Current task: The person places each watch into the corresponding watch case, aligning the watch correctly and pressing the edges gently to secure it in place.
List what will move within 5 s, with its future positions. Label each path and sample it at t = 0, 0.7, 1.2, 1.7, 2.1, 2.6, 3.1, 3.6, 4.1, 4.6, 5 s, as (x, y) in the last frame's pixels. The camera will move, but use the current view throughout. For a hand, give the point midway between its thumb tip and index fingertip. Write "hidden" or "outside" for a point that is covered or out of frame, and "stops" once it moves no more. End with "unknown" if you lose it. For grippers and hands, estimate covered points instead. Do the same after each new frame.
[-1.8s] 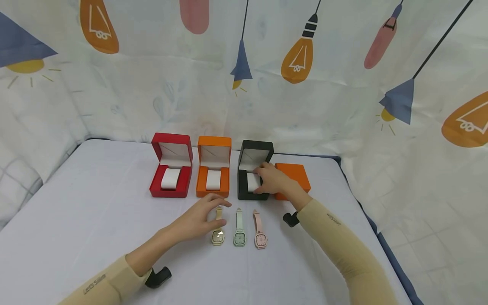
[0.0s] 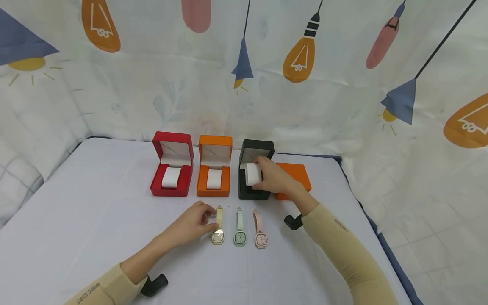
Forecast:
pale yellow wristwatch: (218, 236) (218, 236) (218, 236) (219, 236) (220, 237) (219, 227) (217, 211) (220, 206) (225, 205) (228, 206) (229, 202)
white watch cushion: (252, 174) (249, 180) (249, 179) (250, 179) (251, 179) (250, 181) (247, 184) (244, 191) (242, 195) stops
left hand: (208, 223) (211, 231) (211, 232) (212, 234) (212, 233) (210, 224) (206, 208) (209, 202) (214, 201) (217, 201) (219, 196)
right hand: (245, 175) (241, 181) (242, 180) (243, 180) (244, 180) (243, 181) (241, 186) (237, 192) (234, 197) stops

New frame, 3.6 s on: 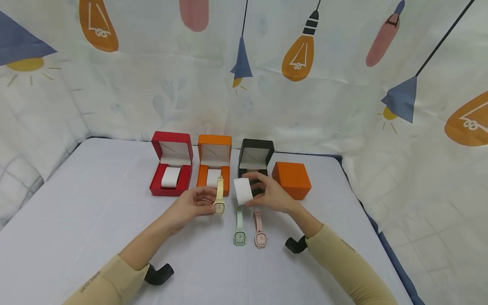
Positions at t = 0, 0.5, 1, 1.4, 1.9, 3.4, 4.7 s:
pale yellow wristwatch: (219, 206) (224, 205) (227, 205) (228, 202) (230, 195) (233, 193) (233, 193)
left hand: (208, 202) (213, 201) (217, 201) (218, 196) (219, 194) (222, 195) (221, 203)

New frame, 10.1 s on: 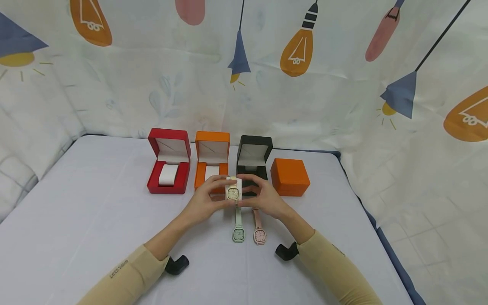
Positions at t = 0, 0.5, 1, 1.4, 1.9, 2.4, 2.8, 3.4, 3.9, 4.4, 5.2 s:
pale yellow wristwatch: (233, 194) (233, 192) (235, 190) (236, 189) (242, 186) (250, 179) (250, 176) (251, 174) (253, 174) stops
white watch cushion: (235, 188) (236, 188) (237, 188) (238, 188) (243, 186) (247, 179) (250, 177) (253, 175) stops
left hand: (227, 194) (228, 191) (229, 190) (230, 189) (229, 187) (227, 189) (227, 190) (227, 192) (227, 192) (226, 193) (232, 181)
right hand: (229, 192) (230, 191) (231, 191) (232, 191) (237, 187) (244, 180) (245, 177) (248, 174) (248, 175) (247, 177) (257, 161)

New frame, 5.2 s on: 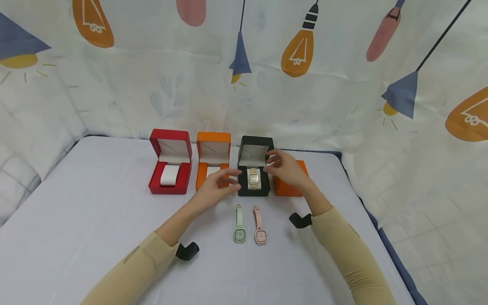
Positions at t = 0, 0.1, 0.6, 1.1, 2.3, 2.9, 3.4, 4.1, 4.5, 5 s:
left hand: (233, 181) (233, 177) (237, 159) (240, 149) (239, 142) (242, 147) (244, 149) (244, 152) (245, 154) (245, 158)
right hand: (258, 161) (261, 157) (269, 141) (263, 137) (262, 144) (262, 150) (257, 151) (255, 153) (255, 155) (255, 159)

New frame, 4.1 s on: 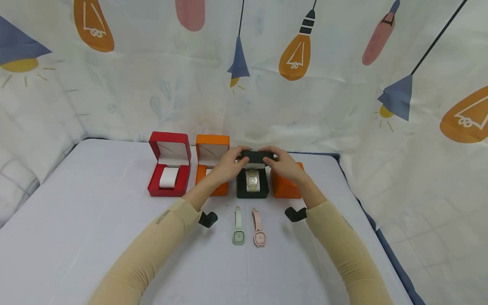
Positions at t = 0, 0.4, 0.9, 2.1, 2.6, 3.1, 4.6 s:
left hand: (243, 154) (244, 156) (243, 160) (244, 165) (244, 168) (245, 171) (241, 180)
right hand: (253, 155) (254, 157) (254, 161) (254, 166) (253, 169) (253, 171) (250, 181)

